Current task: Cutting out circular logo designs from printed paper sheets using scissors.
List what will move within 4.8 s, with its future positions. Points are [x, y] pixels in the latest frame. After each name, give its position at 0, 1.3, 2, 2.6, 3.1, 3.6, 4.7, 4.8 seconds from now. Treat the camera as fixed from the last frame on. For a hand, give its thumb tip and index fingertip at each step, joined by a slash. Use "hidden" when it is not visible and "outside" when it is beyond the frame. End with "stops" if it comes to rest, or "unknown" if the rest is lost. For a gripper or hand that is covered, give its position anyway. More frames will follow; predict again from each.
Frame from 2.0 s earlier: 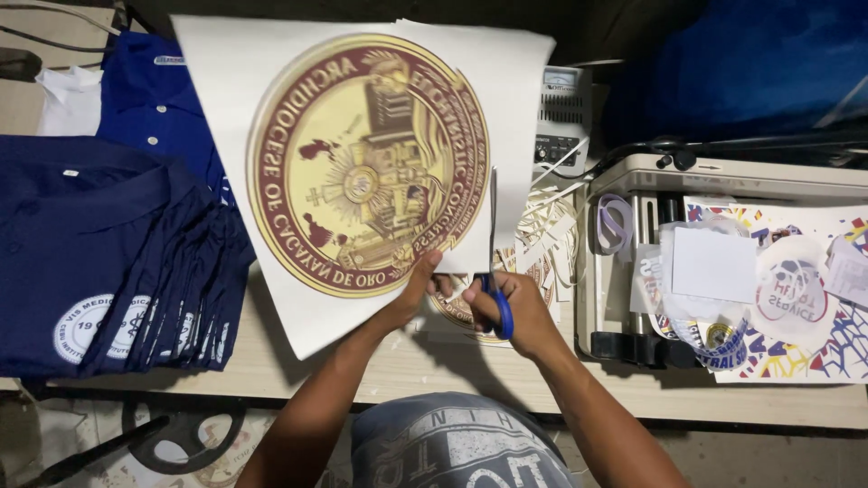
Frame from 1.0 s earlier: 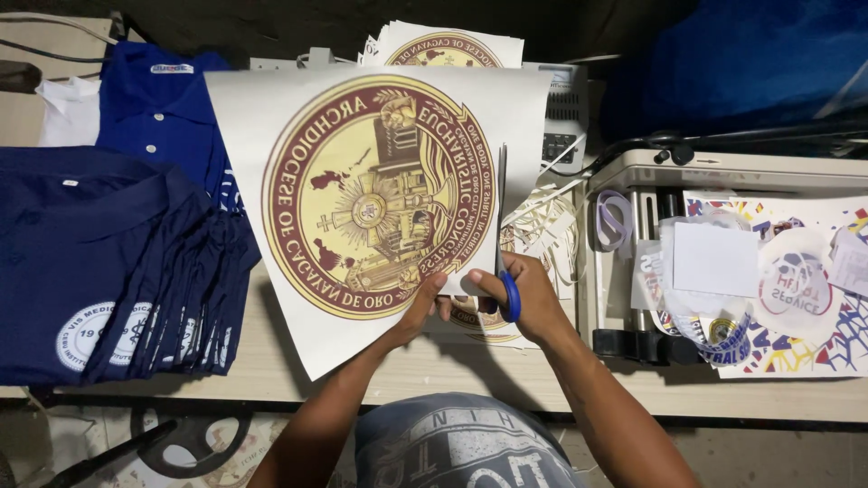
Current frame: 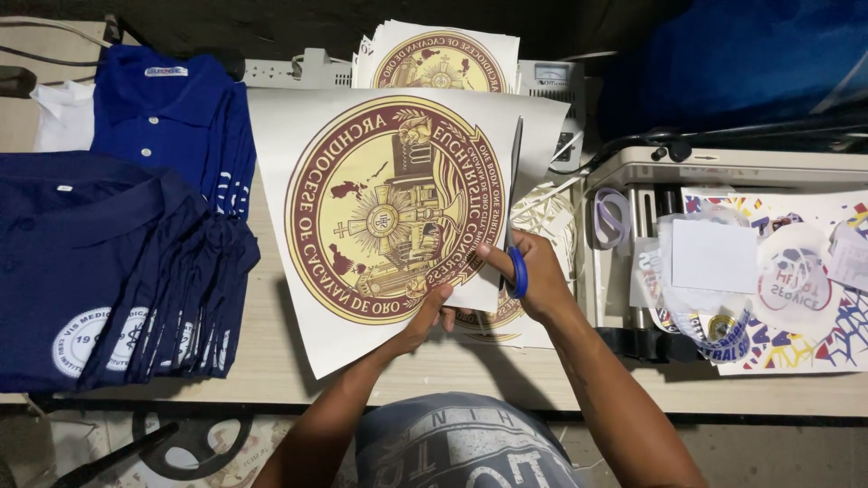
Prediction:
white sheet with round maroon and gold logo: [396, 211] [436, 232] [402, 193] [337, 143] [346, 147] [345, 144] [363, 162] [369, 164]
blue-handled scissors: [511, 233] [575, 214] [529, 227] [475, 287] [480, 285] [480, 284] [491, 271] [492, 270]
left hand: [449, 286]/[464, 299] [389, 304]/[402, 291] [458, 269]/[477, 256] [416, 222]/[426, 205] [421, 225]/[434, 207] [420, 224]/[438, 214] [440, 243]/[457, 246] [441, 246]/[459, 252]
right hand: [480, 249]/[477, 251] [541, 244]/[546, 232] [497, 244]/[498, 239] [452, 320]/[458, 316] [460, 312]/[463, 319] [458, 308]/[466, 319] [466, 294]/[475, 307] [465, 292]/[474, 305]

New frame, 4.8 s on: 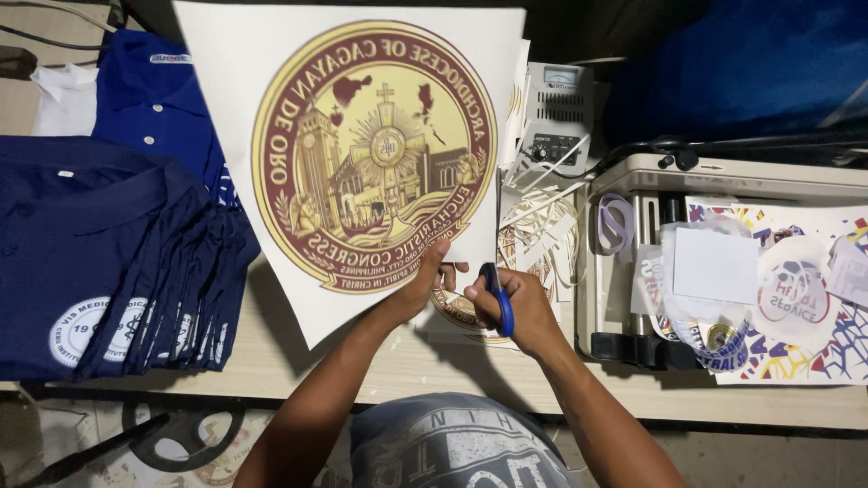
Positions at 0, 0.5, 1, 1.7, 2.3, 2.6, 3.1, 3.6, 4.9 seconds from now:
white sheet with round maroon and gold logo: [374, 157] [382, 172] [386, 178] [393, 188] [399, 198] [404, 205] [410, 215] [405, 187] [339, 149]
blue-handled scissors: [495, 267] [504, 261] [505, 255] [511, 245] [516, 239] [518, 234] [522, 226] [573, 201] [485, 286]
left hand: [444, 242]/[462, 249] [448, 251]/[464, 266] [450, 259]/[461, 276] [457, 266]/[464, 274] [456, 277]/[464, 290] [458, 281]/[462, 301] [458, 289]/[460, 307] [408, 287]/[418, 271] [410, 221]/[415, 209]
right hand: [467, 289]/[476, 302] [475, 275]/[471, 281] [474, 271]/[476, 279] [479, 259]/[475, 260] [484, 255]/[478, 251] [485, 246]/[479, 244] [491, 236]/[484, 235] [556, 215]/[535, 205] [460, 318]/[465, 306]

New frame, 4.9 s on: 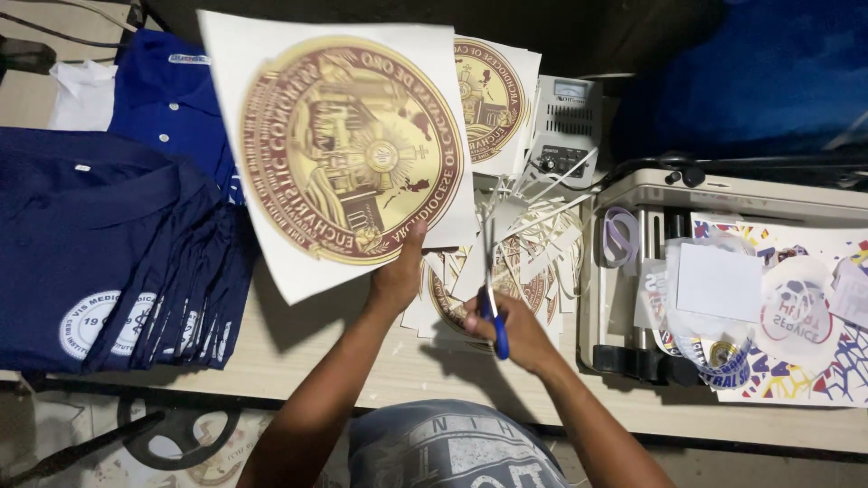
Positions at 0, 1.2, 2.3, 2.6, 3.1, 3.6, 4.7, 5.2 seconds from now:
white sheet with round maroon and gold logo: [353, 152] [358, 138] [380, 160] [389, 173] [389, 176] [398, 188] [407, 200] [416, 216]
blue-handled scissors: [490, 291] [480, 289] [494, 275] [502, 271] [504, 268] [515, 258] [518, 245] [529, 234]
left hand: [420, 225]/[423, 213] [430, 220]/[432, 204] [447, 237]/[465, 254] [452, 248]/[469, 256] [454, 250]/[472, 256] [458, 264]/[469, 283] [460, 275]/[469, 292] [462, 292]/[467, 299]
right hand: [464, 322]/[469, 311] [458, 313]/[462, 321] [468, 297]/[474, 310] [473, 285]/[472, 294] [471, 281]/[466, 287] [483, 269]/[480, 273] [484, 254]/[480, 254] [496, 240]/[489, 238]

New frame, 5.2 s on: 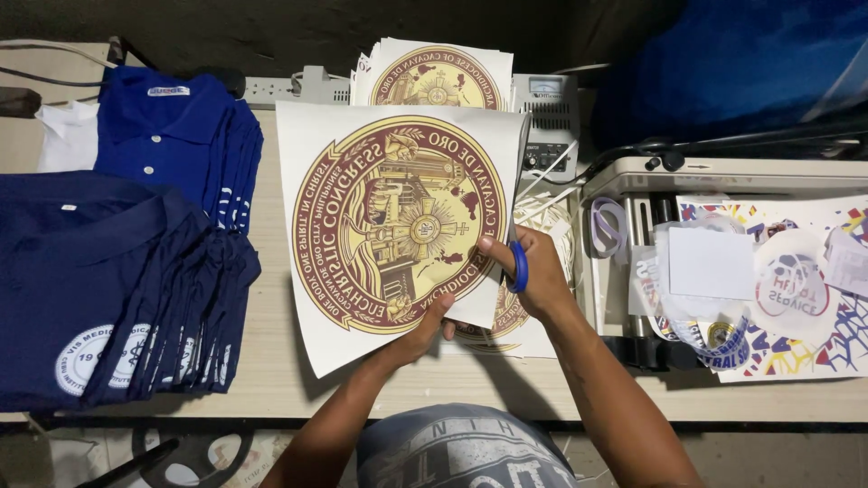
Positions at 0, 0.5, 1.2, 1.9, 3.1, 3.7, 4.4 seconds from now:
white sheet with round maroon and gold logo: [401, 224] [403, 223] [436, 198] [345, 159] [353, 141] [365, 155] [382, 171]
blue-handled scissors: [514, 233] [514, 234] [566, 216] [490, 272] [482, 278] [488, 269] [500, 260]
left hand: [452, 296]/[458, 302] [450, 300]/[462, 305] [330, 260]/[360, 244] [410, 229]/[424, 217] [427, 223]/[448, 226] [433, 234]/[458, 244] [444, 248]/[462, 260]
right hand: [481, 242]/[475, 240] [480, 246]/[479, 246] [528, 240]/[535, 236] [469, 305]/[469, 295] [457, 304]/[464, 313] [461, 291]/[469, 303] [469, 273]/[468, 279]

